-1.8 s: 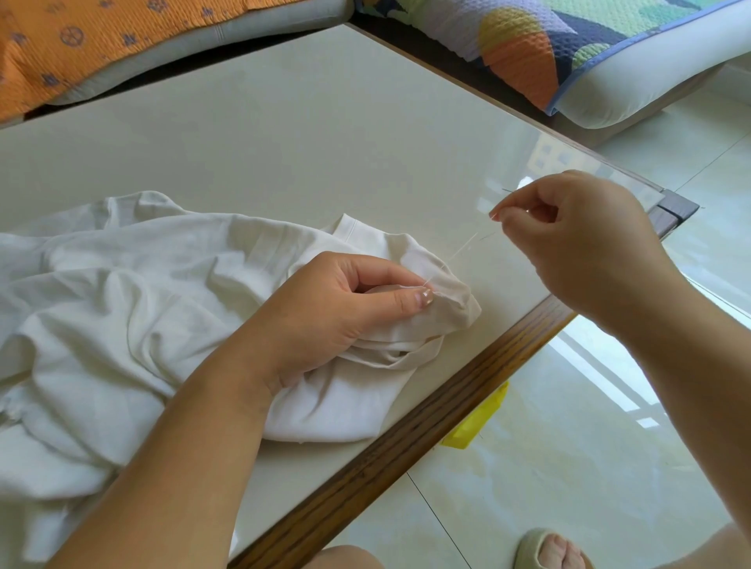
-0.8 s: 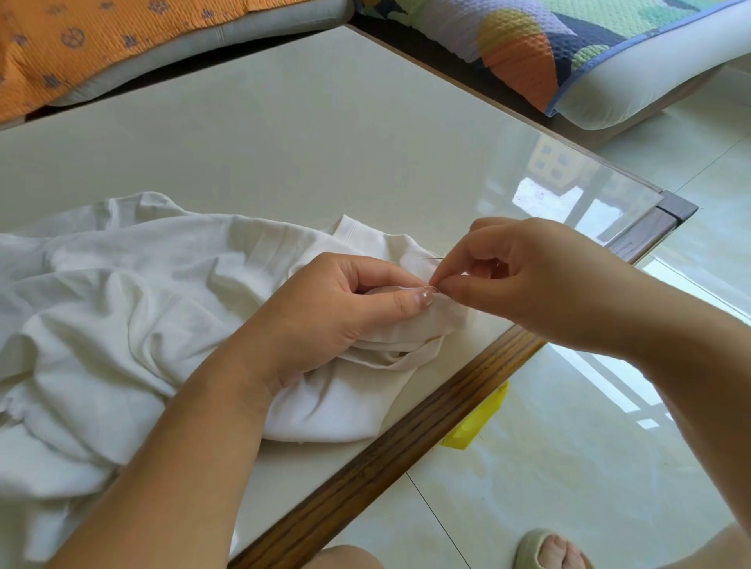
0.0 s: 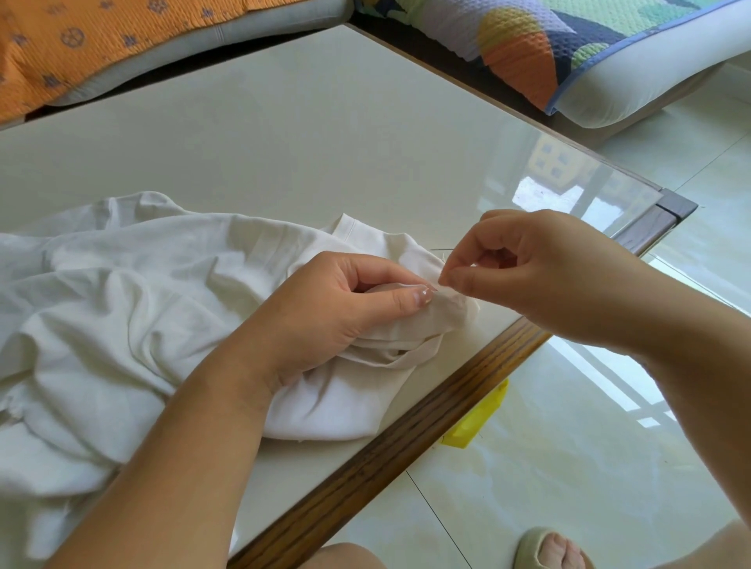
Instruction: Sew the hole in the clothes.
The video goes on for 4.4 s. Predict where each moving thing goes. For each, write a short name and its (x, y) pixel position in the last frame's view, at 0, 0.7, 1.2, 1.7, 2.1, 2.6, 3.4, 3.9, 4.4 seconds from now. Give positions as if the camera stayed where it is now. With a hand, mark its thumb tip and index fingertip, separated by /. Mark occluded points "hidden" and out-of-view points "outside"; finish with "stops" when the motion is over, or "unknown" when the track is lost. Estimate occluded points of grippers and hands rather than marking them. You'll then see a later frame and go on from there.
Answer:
sewing needle with white thread: (444, 249) (451, 251) (460, 233) (425, 268) (430, 277) (419, 282) (410, 287) (427, 282) (421, 275)
left hand: (429, 299)/(439, 300) (411, 282)/(421, 284) (413, 287)/(423, 281) (409, 284)/(420, 283) (409, 282)/(420, 282) (417, 289)/(422, 285) (434, 301)/(434, 303) (427, 288)/(419, 291) (426, 285)/(422, 289)
right hand: (441, 270)/(443, 282) (438, 277)/(456, 286) (479, 247)/(442, 238) (457, 260)/(436, 276) (458, 267)/(439, 284) (444, 279)/(430, 292) (410, 279)/(416, 283) (435, 284)/(428, 288) (424, 263)/(417, 272)

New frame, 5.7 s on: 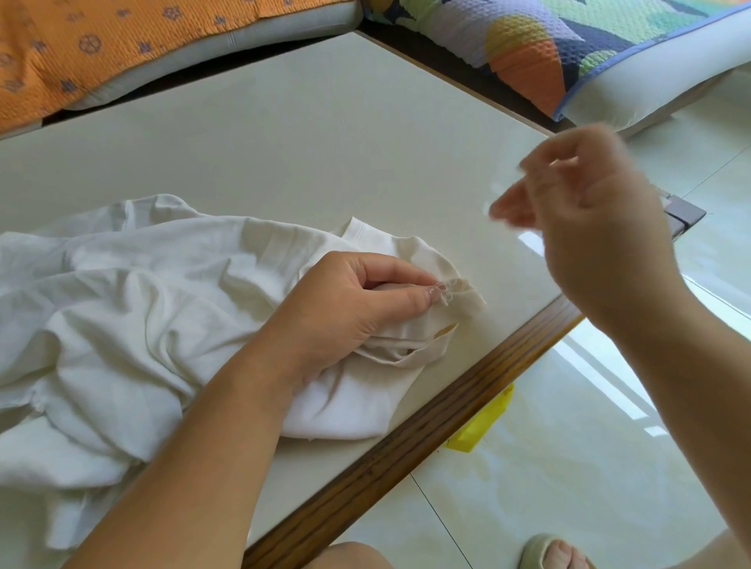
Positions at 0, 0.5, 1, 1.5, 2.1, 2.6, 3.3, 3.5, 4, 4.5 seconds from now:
sewing needle with white thread: (520, 168) (454, 247) (453, 245) (451, 243) (454, 243) (456, 243) (478, 204) (474, 209) (450, 221) (453, 253)
left hand: (433, 298)/(443, 290) (432, 295)/(443, 290) (431, 301)/(442, 296) (429, 298)/(442, 291) (430, 297)/(440, 294) (428, 295)/(438, 290) (429, 292)/(438, 293) (422, 281)/(436, 287) (427, 282)/(440, 290) (423, 282)/(431, 272)
right hand: (529, 166)/(515, 168) (454, 278)/(436, 287) (511, 203)/(499, 217) (442, 276)/(422, 274) (489, 222)/(454, 215) (448, 280)/(428, 280) (471, 234)/(449, 248) (470, 240)/(451, 254) (456, 260)/(431, 271) (483, 246)/(464, 251)

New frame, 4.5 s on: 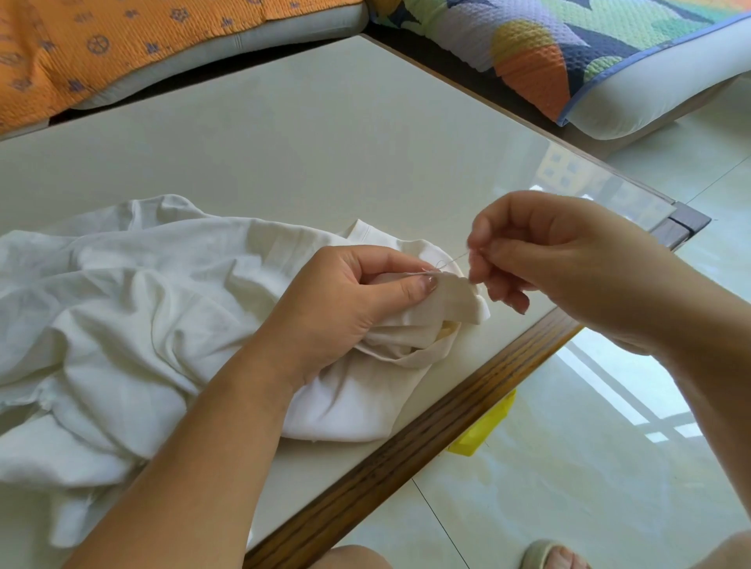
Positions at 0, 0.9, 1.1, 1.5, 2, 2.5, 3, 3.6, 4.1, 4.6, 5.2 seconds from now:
sewing needle with white thread: (459, 257) (450, 269) (446, 274) (437, 275) (449, 272) (445, 254) (477, 206) hidden hidden hidden hidden
right hand: (489, 251)/(469, 256) (468, 279)/(463, 301) (465, 282)/(462, 301) (468, 261)/(456, 281) (473, 274)/(458, 289) (461, 259)/(446, 273) (488, 225)/(473, 241) (474, 272)/(459, 287) (463, 261)/(468, 275) (517, 218)/(517, 238) (545, 196)/(543, 216)

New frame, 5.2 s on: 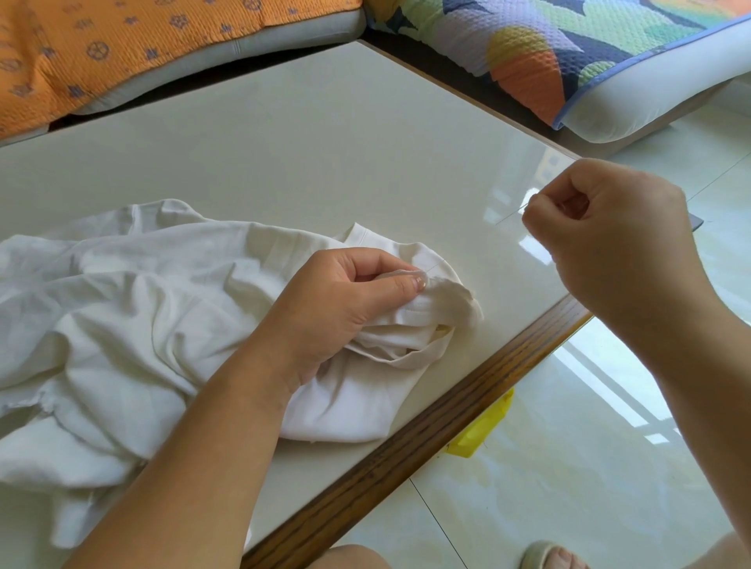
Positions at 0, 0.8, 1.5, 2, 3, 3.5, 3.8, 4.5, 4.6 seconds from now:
left hand: (421, 285)/(426, 288) (419, 287)/(428, 289) (426, 278)/(432, 265) (421, 271)/(435, 273) (416, 276)/(430, 279) (421, 278)/(433, 275) (420, 278)/(433, 277) (420, 280)/(431, 282) (419, 280)/(429, 283)
right hand: (538, 199)/(536, 219) (437, 279)/(442, 284) (462, 249)/(460, 260) (465, 251)/(458, 262) (437, 275)/(437, 276) (460, 251)/(453, 261) (457, 245)/(453, 263) (461, 277)/(444, 275) (456, 285)/(445, 293)

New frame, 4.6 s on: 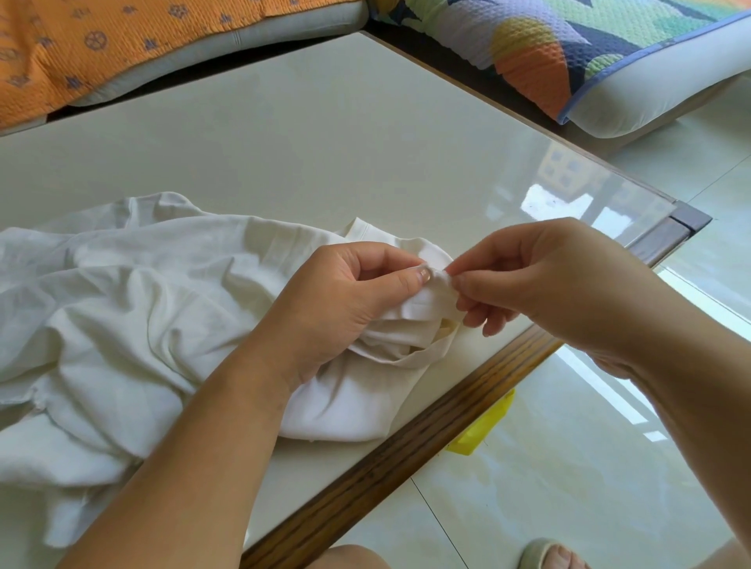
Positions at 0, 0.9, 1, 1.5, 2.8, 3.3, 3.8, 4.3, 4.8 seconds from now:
sewing needle with white thread: (445, 271) (431, 248) (432, 254) (424, 274) (430, 269) (434, 270) (434, 268) (439, 270) (455, 244)
left hand: (421, 276)/(432, 279) (421, 277)/(432, 281) (420, 276)/(433, 282) (412, 276)/(430, 281) (413, 270)/(432, 275) (421, 275)/(435, 275) (422, 269)/(434, 269) (428, 274)/(441, 270) (435, 288)/(450, 278)
right hand: (459, 281)/(448, 290) (447, 271)/(434, 275) (452, 279)/(429, 272) (458, 293)/(434, 298) (454, 292)/(431, 286) (454, 293)/(433, 289) (454, 290)/(433, 286) (449, 276)/(444, 287) (440, 260)/(432, 272)

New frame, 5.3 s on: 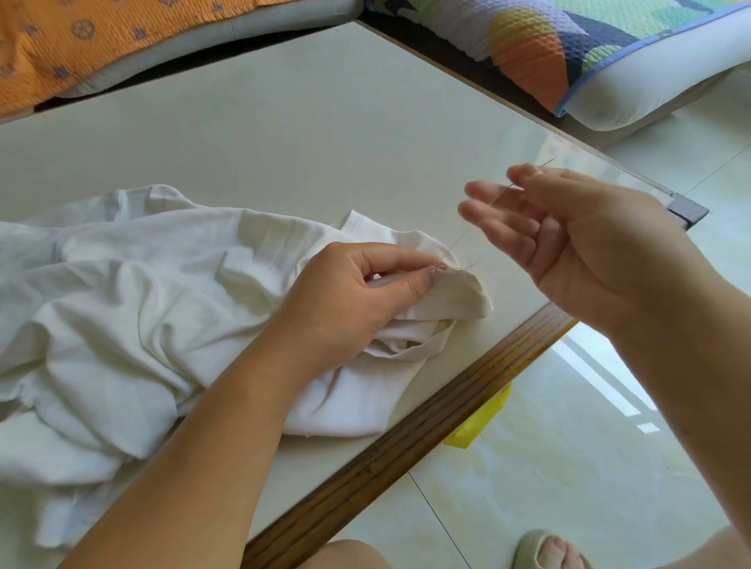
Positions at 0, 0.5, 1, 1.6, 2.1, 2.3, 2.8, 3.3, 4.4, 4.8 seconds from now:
sewing needle with white thread: (544, 164) (567, 134) (518, 186) (458, 248) (492, 194) (497, 184) (491, 200) (484, 219) (540, 200) (557, 194)
left hand: (436, 273)/(450, 266) (437, 279)/(450, 273) (432, 277)/(449, 271) (432, 281)/(447, 273) (436, 278)/(446, 273) (432, 280)/(444, 276) (423, 281)/(438, 275) (419, 283)/(435, 279) (417, 282)/(435, 281) (424, 286)/(437, 289)
right hand: (520, 174)/(509, 175) (588, 140)/(581, 145) (492, 234)/(444, 254) (454, 273)/(451, 284) (485, 210)/(477, 221) (489, 203)/(479, 216) (486, 254)/(446, 264) (477, 231)/(468, 252) (509, 222)/(512, 240) (556, 205)/(551, 226)

